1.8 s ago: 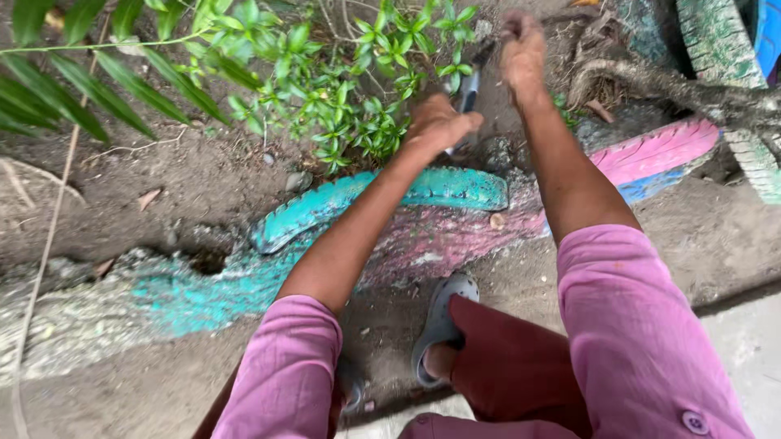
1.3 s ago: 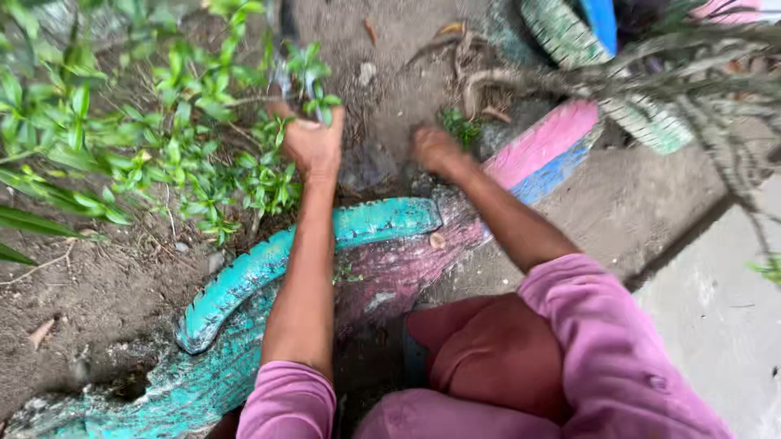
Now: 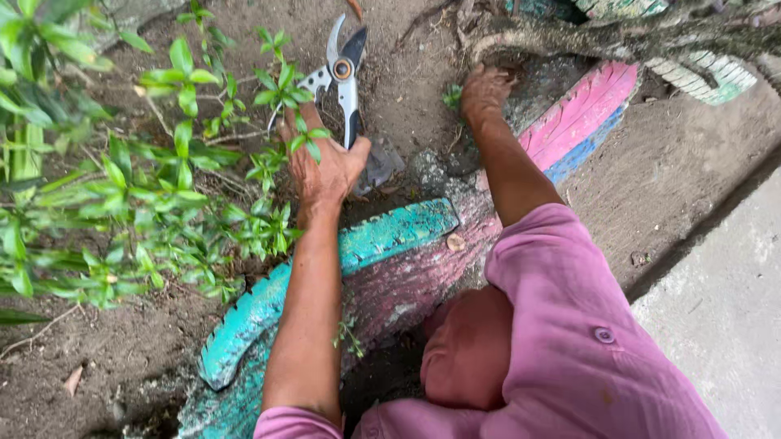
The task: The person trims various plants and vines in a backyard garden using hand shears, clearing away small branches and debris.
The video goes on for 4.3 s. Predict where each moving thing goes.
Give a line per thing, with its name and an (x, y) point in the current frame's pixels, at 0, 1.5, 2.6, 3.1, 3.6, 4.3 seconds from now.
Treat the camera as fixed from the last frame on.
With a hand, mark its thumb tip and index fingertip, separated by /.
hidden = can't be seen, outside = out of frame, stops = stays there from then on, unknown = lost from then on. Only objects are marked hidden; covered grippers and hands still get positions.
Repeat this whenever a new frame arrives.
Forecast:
pruning shears: (339, 76) (346, 90) (290, 80) (304, 63) (247, 58) (238, 66)
green plastic scrap: hidden (416, 134) (618, 181) stops
left hand: (359, 138)/(300, 97) (369, 148)/(308, 98) (333, 127)/(268, 96) (343, 127)/(279, 94) (306, 108)/(225, 84) (311, 107)/(231, 117)
right hand: (465, 89)/(476, 71) (446, 128)/(453, 115) (446, 113)/(437, 92) outside (411, 18)/(413, 11) (394, 15)/outside

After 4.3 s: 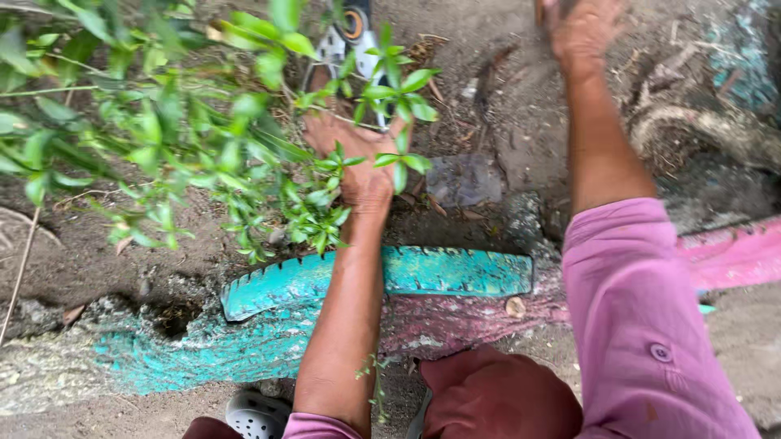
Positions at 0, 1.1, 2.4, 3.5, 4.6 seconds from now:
pruning shears: (350, 37) (379, 69) (380, 129) (505, 160) (517, 167)
translucent plastic square: (464, 180) (464, 180) (468, 157) hidden hidden
bunch of dry leaves and twigs: hidden (474, 187) (493, 161) (615, 367) (615, 367)
left hand: (409, 116)/(318, 89) (411, 108)/(333, 89) (383, 189)/(355, 122) (483, 226)/(458, 153) (493, 238)/(466, 161)
right hand: (556, 9)/outside (486, 192)/(476, 187) (481, 169)/(492, 138) (610, 178)/(656, 136) (631, 126)/(617, 125)

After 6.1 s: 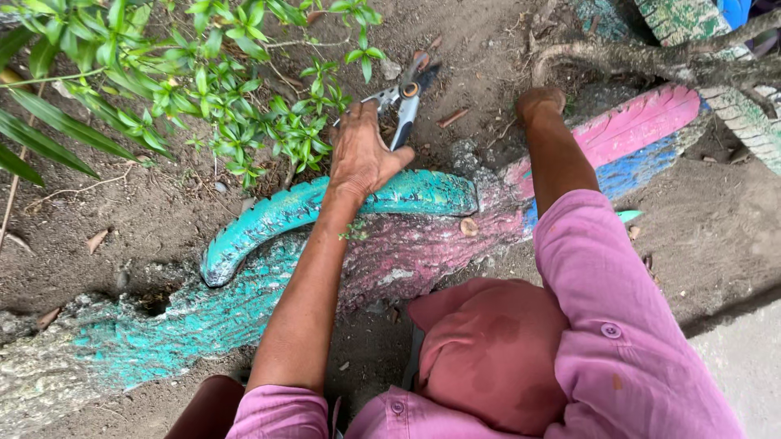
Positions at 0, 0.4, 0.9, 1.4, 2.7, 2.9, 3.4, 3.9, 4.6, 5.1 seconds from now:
pruning shears: (406, 95) (404, 79) (406, 85) (422, 94) (228, 115) (211, 172) (188, 137) (197, 136) (164, 148) (174, 156)
small green weed: hidden (514, 82) (570, 258) (639, 265) hidden hidden hidden hidden hidden (592, 281)
left hand: (410, 152)/(372, 100) (407, 140)/(373, 96) (401, 141)/(371, 90) (402, 151)/(379, 96) (224, 180)/(200, 122) (206, 221)/(192, 167) (214, 169)/(184, 158) (219, 168)/(191, 150) (175, 199)/(161, 180) (172, 181)/(161, 161)
right hand: (523, 118)/(532, 108) (502, 79)/(492, 80) (523, 213)/(509, 165) (614, 262)/(603, 227) (327, 98)/(300, 84) (325, 93)/(323, 88) (325, 79)/(321, 82) (398, 38)/(400, 45) (446, 239)/(448, 226) (294, 211)/(312, 165)

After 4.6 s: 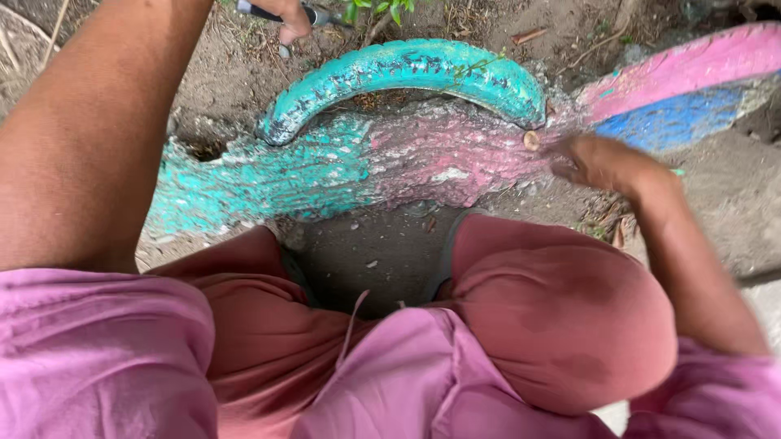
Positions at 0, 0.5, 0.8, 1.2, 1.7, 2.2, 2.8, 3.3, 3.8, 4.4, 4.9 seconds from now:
pruning shears: (293, 12) (294, 27) (296, 35) (285, 25) (271, 12) (355, 7) (301, 8) (335, 16) (405, 53) (169, 15) outside
left hand: (294, 72)/(275, 52) (289, 53)/(273, 32) (295, 51)/(284, 33) (284, 49)/(277, 31) (276, 29)/(276, 37) (356, 24)/(357, 24) (298, 29)/(298, 31) (325, 33)/(325, 39) (392, 68)/(383, 49) (172, 58)/(149, 19) (245, 13)/(223, 12)
right hand: (543, 168)/(540, 159) (370, 127)/(396, 82) (345, 111)/(366, 87) (331, 106)/(344, 87) (378, 150)/(385, 143) (519, 182)/(526, 189) (417, 87)/(415, 77) (424, 108)/(416, 122) (560, 215)/(567, 230) outside outside

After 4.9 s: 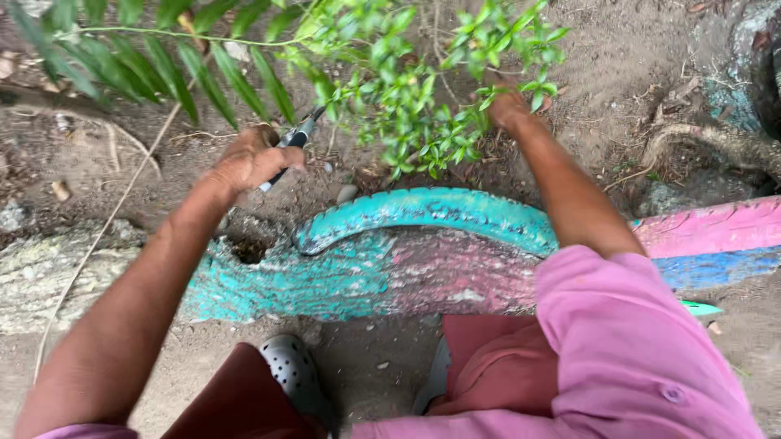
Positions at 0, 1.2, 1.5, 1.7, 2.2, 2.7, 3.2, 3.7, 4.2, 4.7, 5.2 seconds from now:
pruning shears: (297, 138) (356, 112) (351, 132) (340, 122) (318, 133) (362, 107) (347, 72) (307, 90) (291, 157) (374, 171) (394, 165)
left hand: (301, 165)/(285, 154) (378, 146)/(345, 132) (360, 157)/(334, 131) (330, 154)/(301, 140) (311, 164)/(294, 140) (383, 109)/(364, 110) (357, 92)/(339, 95) (315, 112)/(314, 101) (288, 178)/(267, 169) (371, 197)/(353, 179) (381, 194)/(374, 167)
right hand: (477, 100)/(479, 73) (476, 102)/(466, 91) (542, 134)/(531, 131) (627, 231)/(620, 230) (494, 203)/(495, 191) (484, 15)/outside (465, 38)/(463, 32) unknown

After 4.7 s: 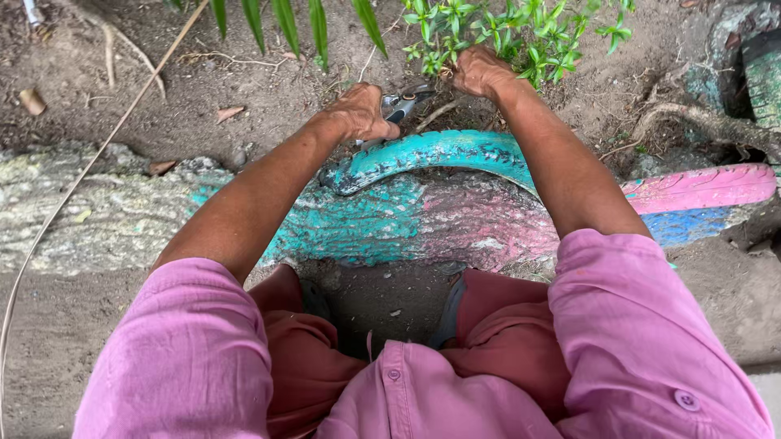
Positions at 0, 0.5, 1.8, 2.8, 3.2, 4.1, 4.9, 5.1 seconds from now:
pruning shears: (397, 107) (412, 105) (421, 106) (380, 44) (337, 64) (228, 112) (334, 151) (307, 153)
left hand: (393, 134)/(371, 117) (398, 135)/(390, 107) (412, 135)/(400, 112) (356, 72)/(355, 54) (298, 84)/(290, 57) (220, 162)/(207, 134) (306, 181)/(283, 149) (285, 189)/(276, 142)
right hand: (464, 77)/(469, 75) (453, 85)/(455, 82) (461, 77)/(451, 53) (595, 223)/(593, 237) (584, 230)/(594, 230) (571, 80)/(572, 72) (644, 194)/(650, 184) (661, 261)/(655, 238)

